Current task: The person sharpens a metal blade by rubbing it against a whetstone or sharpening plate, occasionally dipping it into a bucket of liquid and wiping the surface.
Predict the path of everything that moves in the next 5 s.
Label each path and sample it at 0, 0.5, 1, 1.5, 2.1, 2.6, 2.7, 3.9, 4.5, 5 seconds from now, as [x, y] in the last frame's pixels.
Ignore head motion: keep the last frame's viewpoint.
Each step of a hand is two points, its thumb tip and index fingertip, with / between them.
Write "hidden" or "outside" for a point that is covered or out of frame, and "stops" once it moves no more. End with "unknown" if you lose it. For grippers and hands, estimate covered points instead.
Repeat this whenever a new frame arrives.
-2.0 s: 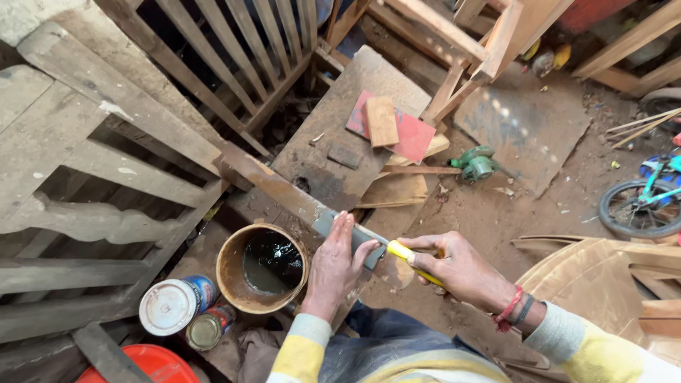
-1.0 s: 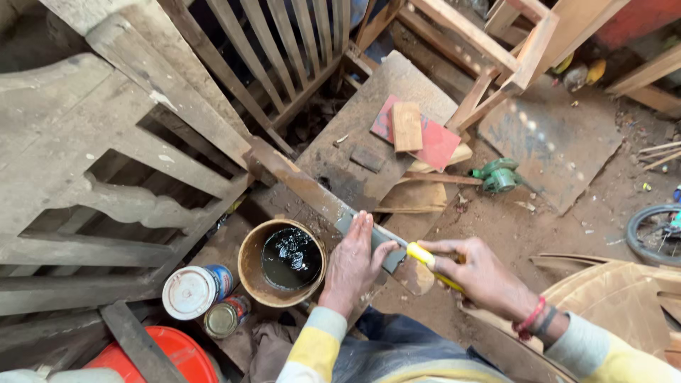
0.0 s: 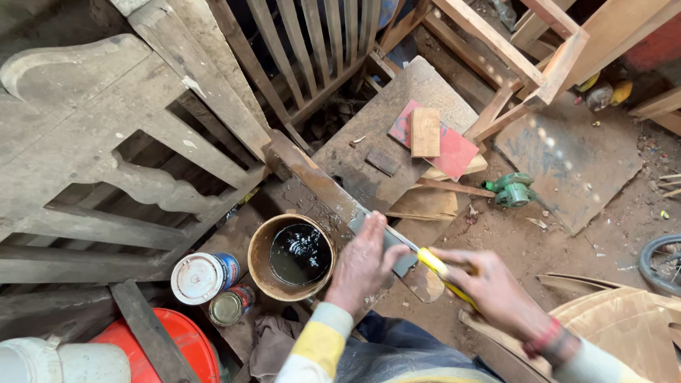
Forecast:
chisel with yellow and black handle: [426, 256] [432, 263] [432, 267] [436, 273] [459, 299] [456, 295] [444, 284] [426, 258] [433, 279] [436, 278]
left hand: [407, 247]/[378, 215] [413, 259]/[385, 227] [411, 259]/[385, 229] [415, 265]/[385, 233] [435, 289]/[400, 254] [435, 286]/[400, 251] [419, 273]/[398, 251] [401, 251]/[374, 222] [412, 271]/[381, 238] [416, 268]/[382, 233]
right hand: [444, 275]/[432, 258] [457, 286]/[446, 270] [457, 291]/[443, 273] [459, 292]/[446, 278] [481, 322]/[467, 295] [477, 316]/[463, 289] [459, 295]/[444, 270] [450, 274]/[442, 260] [453, 296]/[436, 276] [447, 290]/[437, 276]

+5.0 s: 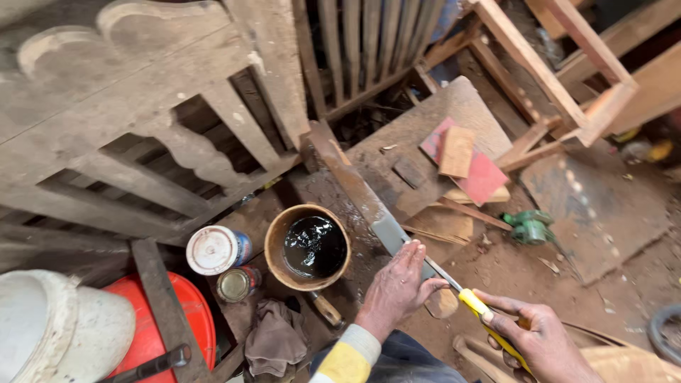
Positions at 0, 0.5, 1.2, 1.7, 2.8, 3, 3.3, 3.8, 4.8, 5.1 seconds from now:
chisel with yellow and black handle: [467, 297] [448, 266] [449, 267] [460, 284] [452, 263] [466, 281] [464, 279] [455, 267] [451, 280] [453, 271]
left hand: [448, 283]/[418, 243] [425, 255]/[402, 224] [427, 255]/[400, 224] [442, 270]/[412, 234] [427, 253]/[402, 222] [445, 264]/[416, 230] [441, 264]/[412, 230] [430, 257]/[404, 225] [429, 267]/[399, 233] [429, 260]/[402, 228]
right hand: [478, 311]/[468, 295] [466, 280]/[454, 267] [467, 281]/[454, 269] [475, 299]/[464, 281] [471, 278]/[458, 269] [474, 292]/[468, 278] [480, 293]/[468, 275] [474, 282]/[460, 270] [472, 300]/[462, 286] [481, 292]/[467, 274]

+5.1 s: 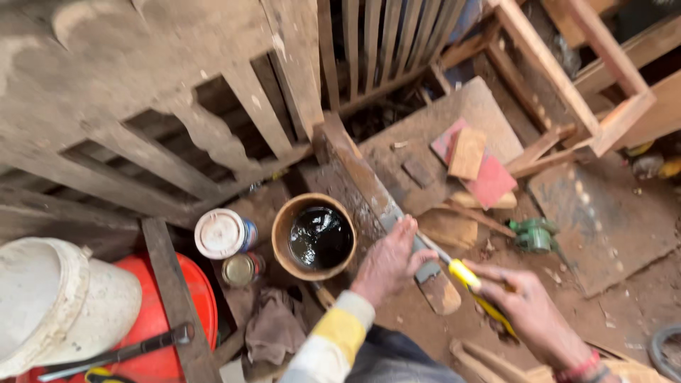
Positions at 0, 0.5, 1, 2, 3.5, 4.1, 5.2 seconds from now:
chisel with yellow and black handle: [458, 268] [454, 263] [453, 263] [463, 284] [458, 283] [455, 270] [370, 271]
left hand: [435, 255]/[410, 222] [435, 256]/[410, 224] [433, 253]/[407, 217] [446, 276]/[417, 239] [439, 274]/[411, 237] [423, 261]/[427, 248] [227, 180]/[279, 183]
right hand: [483, 290]/[470, 272] [477, 279]/[466, 268] [474, 279]/[463, 265] [484, 301]/[474, 287] [484, 306]/[469, 287] [481, 289]/[468, 273] [411, 279]/[397, 254]

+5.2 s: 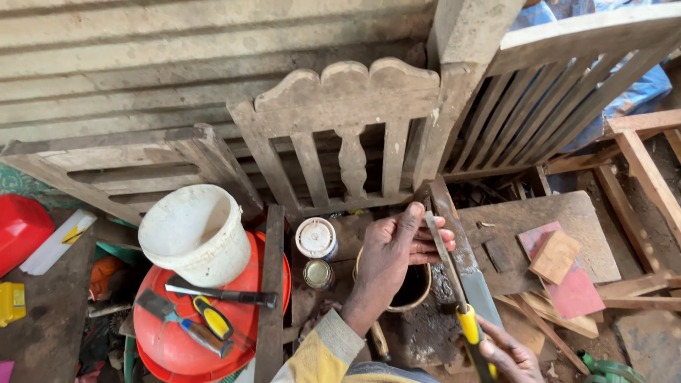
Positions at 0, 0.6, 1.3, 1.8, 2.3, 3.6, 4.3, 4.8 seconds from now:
chisel with yellow and black handle: [466, 317] [451, 275] [445, 282] [457, 294] [504, 354] [534, 374] [523, 345] [527, 362]
left hand: [420, 210]/[441, 223] [419, 199]/[431, 183] [397, 183]/[418, 195] [424, 204]/[433, 197] [477, 247]/[479, 234] [510, 345]/[497, 310] [500, 325]/[485, 292] [508, 339]/[493, 305]
right hand: [486, 346]/[476, 320] [446, 306]/[463, 289] [444, 310]/[456, 294] [460, 327]/[465, 304] outside/[500, 361] outside [552, 378]/[532, 355] outside/[542, 380]

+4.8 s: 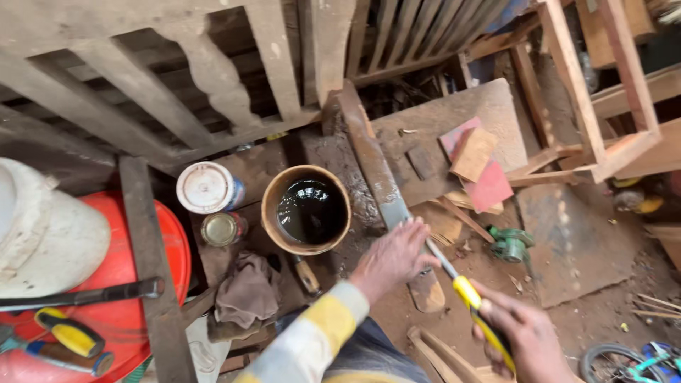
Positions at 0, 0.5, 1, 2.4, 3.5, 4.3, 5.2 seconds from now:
chisel with yellow and black handle: [462, 285] [471, 296] [467, 296] [458, 283] [457, 263] [473, 292] [468, 275]
left hand: [443, 268]/[427, 230] [447, 275]/[431, 237] [441, 268]/[432, 240] [430, 254]/[421, 228] [437, 245]/[420, 211] [451, 277]/[436, 245] [450, 264]/[426, 228]
right hand: [488, 314]/[476, 295] [496, 317]/[483, 300] [484, 309]/[472, 295] [475, 298]/[462, 282] [483, 286]/[466, 269] [495, 314]/[483, 296] [492, 292]/[478, 275]

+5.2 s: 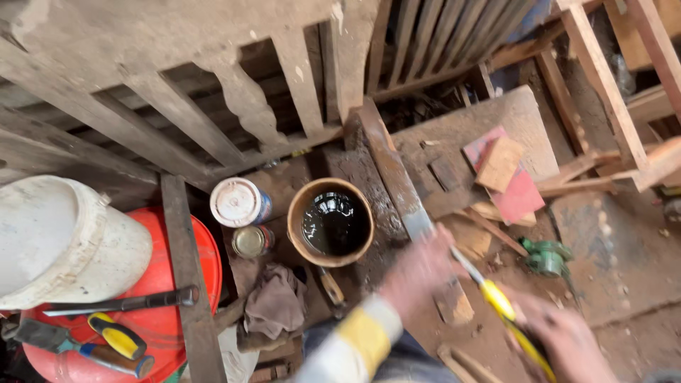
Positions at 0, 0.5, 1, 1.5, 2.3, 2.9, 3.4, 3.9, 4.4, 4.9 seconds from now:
chisel with yellow and black handle: [490, 289] [474, 269] [470, 271] [471, 287] [456, 280] [473, 306] [459, 270] [466, 297] [456, 270] [461, 303]
left hand: [470, 279]/[445, 242] [450, 259]/[444, 240] [449, 249]/[431, 218] [435, 269]/[431, 246] [432, 266]/[412, 236] [445, 283]/[421, 243] [438, 270]/[425, 245] [441, 278]/[420, 242] [434, 266]/[419, 241] [437, 274]/[417, 236]
right hand: [516, 308]/[501, 290] [505, 293]/[490, 276] [497, 291]/[481, 276] [501, 314]/[488, 294] [487, 309]/[475, 290] [495, 323]/[482, 304] [491, 304]/[479, 288] [488, 310]/[477, 295] [487, 299]/[474, 283] [476, 314]/[467, 297]

